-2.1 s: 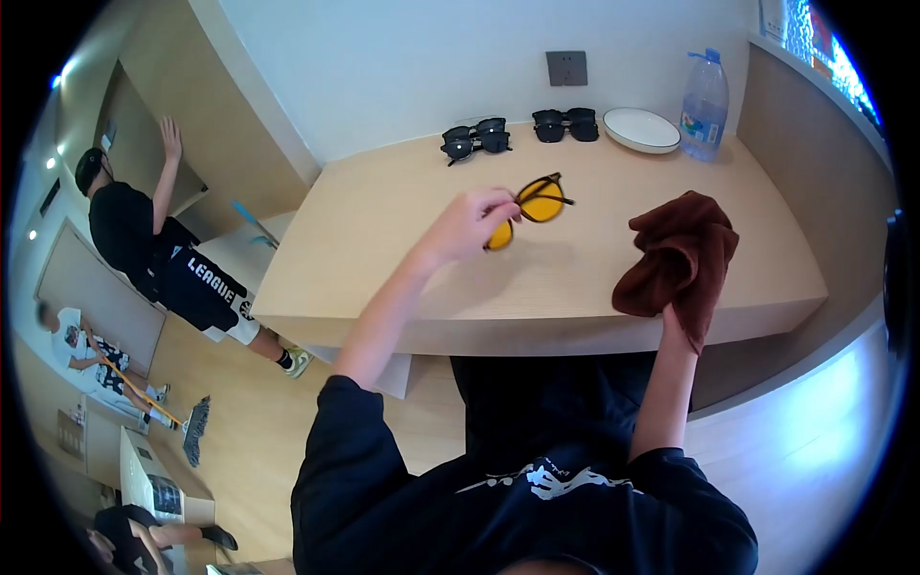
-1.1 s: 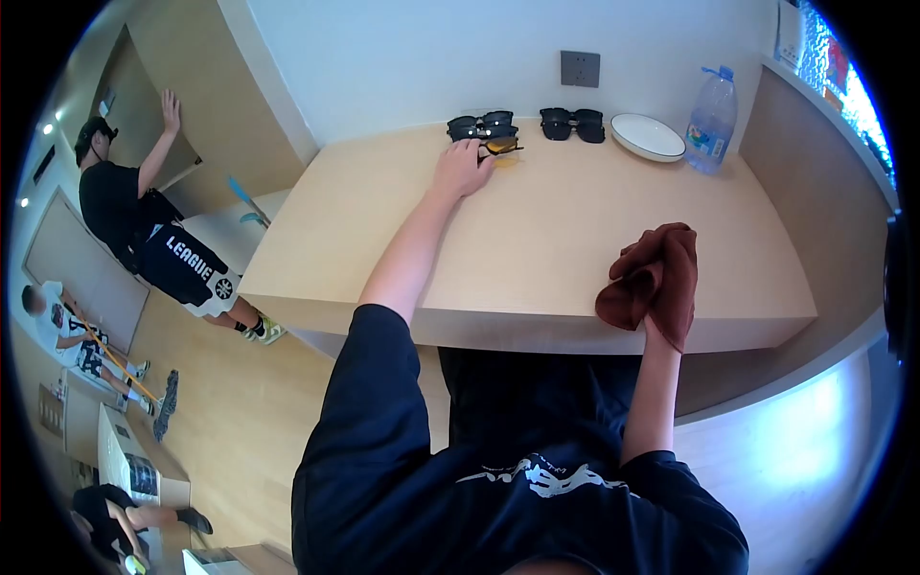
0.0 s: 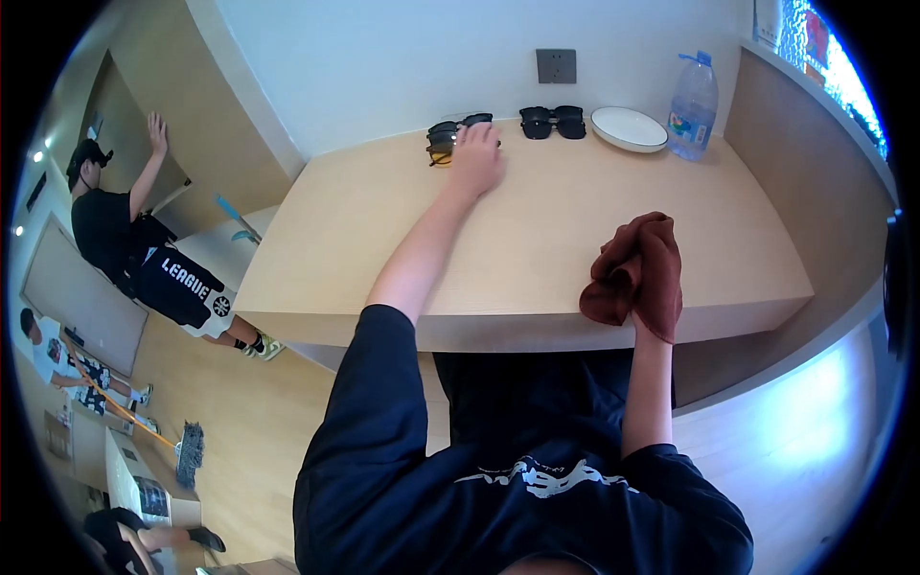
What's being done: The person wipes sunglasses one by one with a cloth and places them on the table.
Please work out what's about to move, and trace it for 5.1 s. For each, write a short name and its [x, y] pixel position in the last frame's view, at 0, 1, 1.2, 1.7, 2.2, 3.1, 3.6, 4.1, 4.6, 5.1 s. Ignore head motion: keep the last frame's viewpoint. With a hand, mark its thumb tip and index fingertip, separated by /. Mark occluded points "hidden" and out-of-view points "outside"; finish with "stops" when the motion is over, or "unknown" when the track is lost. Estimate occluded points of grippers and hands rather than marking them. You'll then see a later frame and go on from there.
black sunglasses with thin metal arms: [553, 129] [560, 163] [534, 132] [505, 144] [535, 161] [538, 176] [551, 188] [557, 203] [554, 207] [550, 209]
brown cloth: [635, 273] [639, 271] [620, 243] [572, 169] [583, 179] [582, 182] [597, 193] [601, 196] [596, 201] [587, 194]
left hand: [495, 150]/[494, 128] [555, 172]/[548, 158] [528, 146]/[523, 140] [508, 152]/[501, 139] [536, 171]/[531, 151] [539, 182]/[532, 169] [547, 189]/[544, 177] [548, 204]/[542, 199] [543, 212]/[538, 206] [548, 211]/[535, 206]
right hand: [644, 234]/[633, 236] [634, 253]/[629, 263] [597, 239]/[607, 247] [556, 116]/[556, 135] [533, 195]/[548, 163] [549, 201]/[558, 178] [563, 212]/[574, 185] [575, 213]/[581, 205] [559, 216]/[576, 196] [574, 175]/[576, 176]

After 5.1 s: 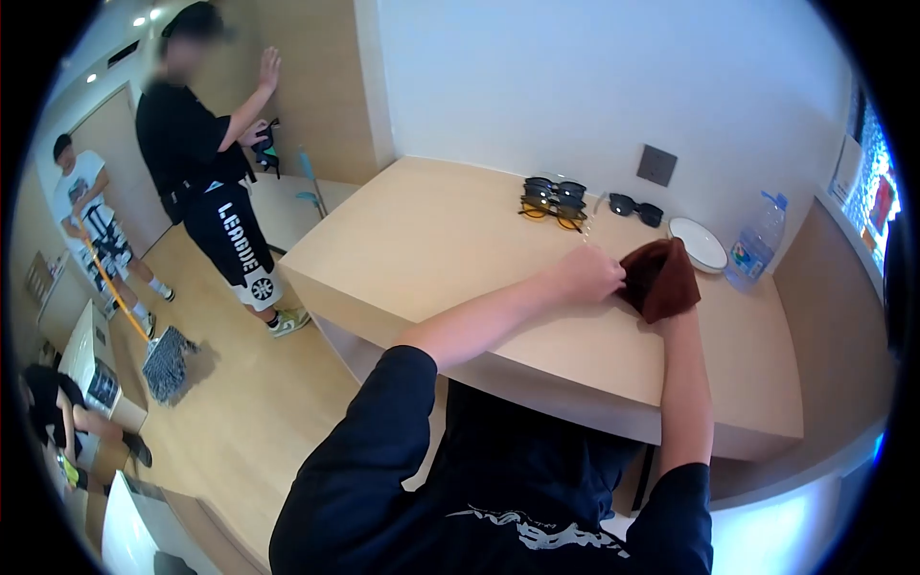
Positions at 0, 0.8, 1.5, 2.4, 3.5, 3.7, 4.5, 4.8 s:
black sunglasses with thin metal arms: [624, 283] [633, 280] [627, 246] [639, 246] [635, 212] [633, 219] [632, 216] [619, 204]
brown cloth: [661, 279] [668, 272] [662, 271] [672, 276] [645, 276] [646, 274] [638, 275] [636, 272]
left hand: [618, 288]/[607, 280] [630, 283]/[619, 277] [626, 248]/[617, 254] [637, 254]/[633, 264] [630, 211]/[651, 221] [634, 221]/[653, 231] [633, 218]/[652, 230] [621, 199]/[641, 211]
right hand: [655, 257]/[655, 259] [635, 264]/[657, 252] [630, 278]/[632, 260] [642, 274]/[638, 242] [618, 278]/[622, 260] [617, 267]/[619, 250] [612, 269]/[609, 259] [615, 266]/[610, 250]

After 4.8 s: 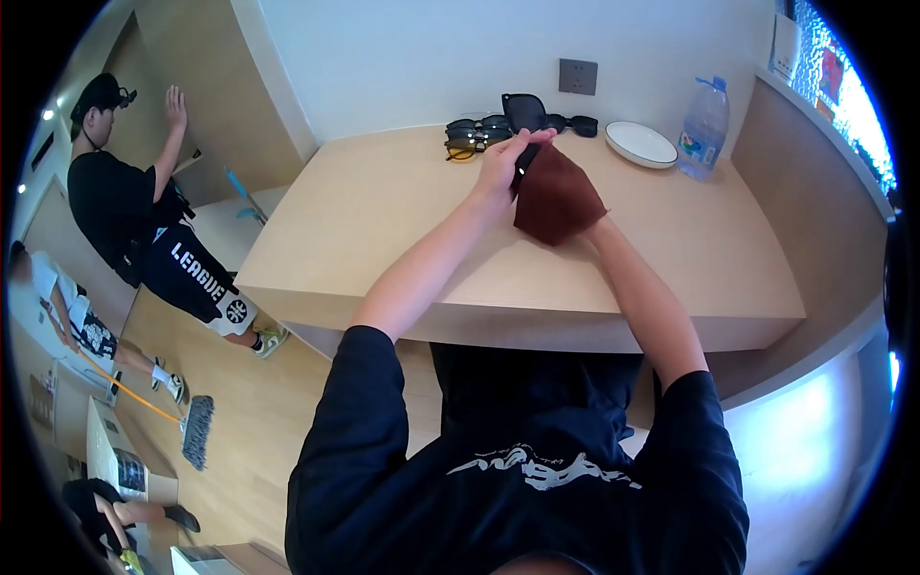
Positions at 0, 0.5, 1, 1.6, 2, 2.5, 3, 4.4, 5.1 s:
black sunglasses with thin metal arms: [526, 134] [519, 131] [537, 140] [554, 167] [552, 173] [549, 178] [550, 184] [461, 167] [461, 167]
brown cloth: [556, 196] [548, 205] [587, 193] [607, 185] [601, 182] [601, 182] [608, 180] [619, 187] [629, 175]
left hand: [527, 129]/[550, 136] [514, 123]/[535, 138] [529, 128]/[546, 147] [554, 168]/[553, 174] [554, 181]/[546, 178] [555, 182]/[523, 145] [553, 187]/[539, 147] [566, 131]/[563, 119] [556, 129]/[557, 120]
right hand: [534, 193]/[525, 179] [529, 194]/[528, 182] [550, 196]/[581, 198] [579, 203]/[584, 174] [578, 195]/[576, 168] [572, 187]/[580, 181] [581, 184]/[587, 173] [604, 173]/[603, 169] [610, 173]/[615, 174]

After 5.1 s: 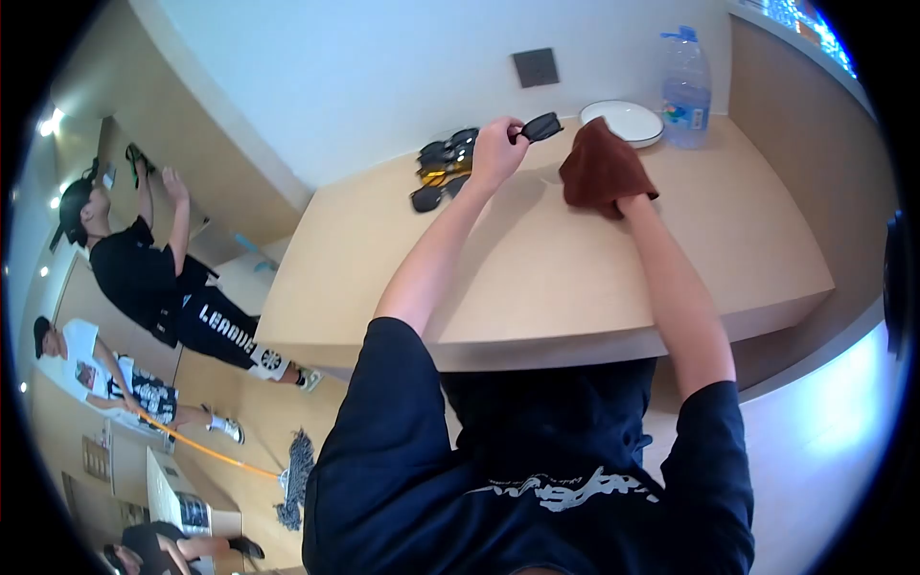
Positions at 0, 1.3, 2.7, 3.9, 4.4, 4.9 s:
black thick-framed sunglasses: [523, 132] [478, 176] [475, 184] [478, 200] [493, 200] [500, 202]
brown cloth: [604, 170] [532, 200] [533, 185] [520, 203] [561, 191] [580, 180]
left hand: [520, 136]/[520, 125] [472, 185]/[479, 166] [476, 194]/[467, 188] [479, 203]/[474, 186] [488, 207]/[486, 190] [491, 208]/[493, 188]
right hand: [581, 172]/[589, 172] [515, 175]/[514, 168] [485, 204]/[494, 156] [480, 215]/[496, 190] [527, 177]/[532, 167] [541, 177]/[553, 163]

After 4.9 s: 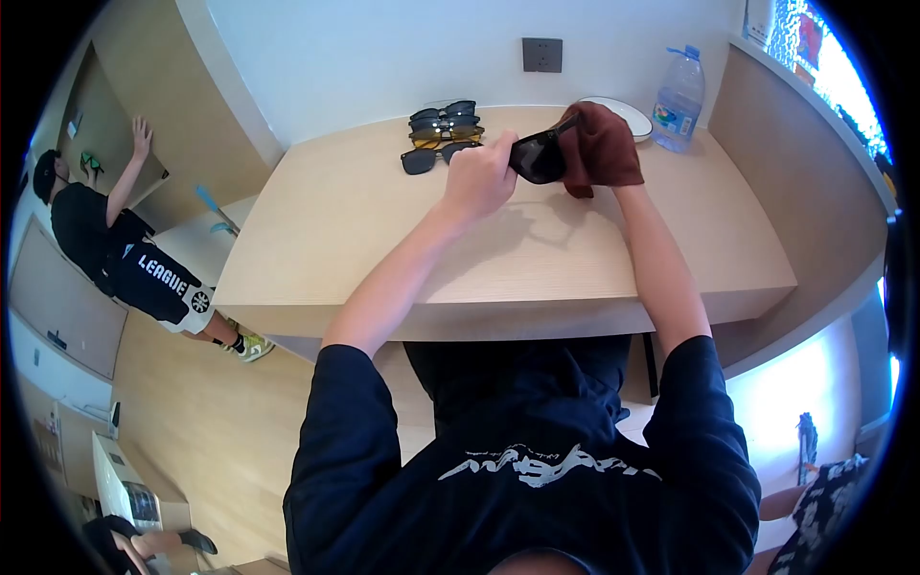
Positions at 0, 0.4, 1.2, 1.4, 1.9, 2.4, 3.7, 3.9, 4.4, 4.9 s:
black thick-framed sunglasses: [516, 155] [550, 159] [511, 136] [532, 152] [532, 159] [530, 156] [526, 155] [530, 155] [519, 148] [506, 138]
brown cloth: [598, 147] [606, 153] [602, 135] [566, 167] [571, 161] [572, 171] [567, 177] [568, 171] [558, 177] [548, 183]
left hand: [504, 161]/[511, 141] [542, 164]/[550, 168] [509, 143]/[511, 147] [526, 159]/[523, 155] [534, 166]/[534, 159] [526, 163]/[524, 157] [518, 163]/[517, 155] [522, 164]/[523, 158] [514, 157]/[515, 152] [499, 143]/[510, 143]
right hand: [560, 137]/[573, 127] [574, 119]/[575, 123] [561, 127]/[569, 113] [539, 145]/[525, 129] [533, 167]/[542, 139] [546, 187]/[552, 172] [544, 197]/[552, 177] [541, 156]/[540, 144] [538, 184]/[546, 173] [514, 185]/[517, 155]

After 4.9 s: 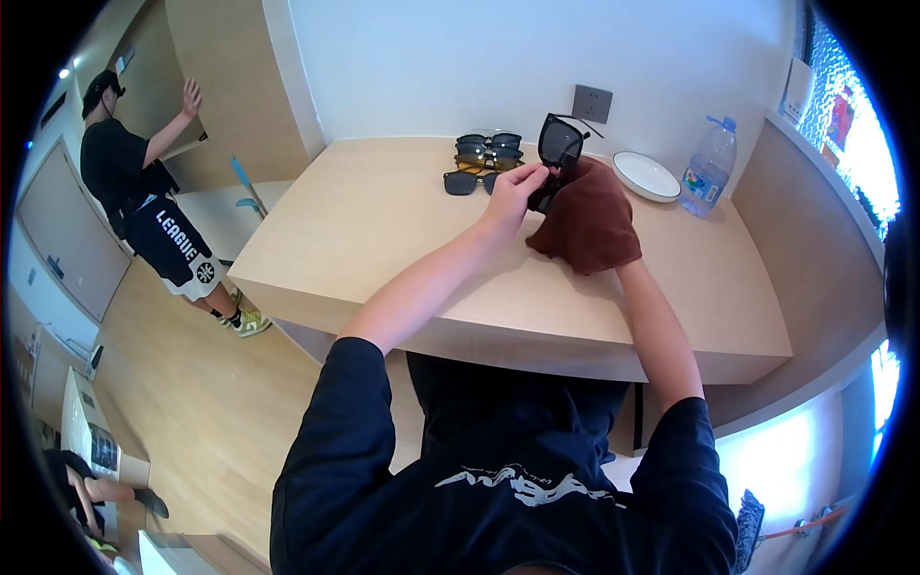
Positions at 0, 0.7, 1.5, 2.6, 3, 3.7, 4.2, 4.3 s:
black thick-framed sunglasses: [552, 167] [530, 146] [565, 180] [542, 179] [554, 183] [470, 207] [484, 202] [484, 201]
brown cloth: [588, 218] [576, 224] [610, 218] [624, 200] [601, 207] [621, 214] stops
left hand: [544, 170]/[555, 173] [522, 146]/[540, 153] [558, 171]/[564, 185] [539, 180]/[537, 181] [557, 191]/[553, 185] [473, 200]/[465, 194] [486, 195]/[482, 189] [487, 193]/[482, 188]
right hand: [554, 215]/[562, 184] [553, 213]/[555, 216] [587, 217]/[599, 210] [597, 205]/[608, 185] [571, 197]/[570, 176] [614, 184]/[622, 198] [617, 176]/[624, 196] [616, 175]/[624, 195]

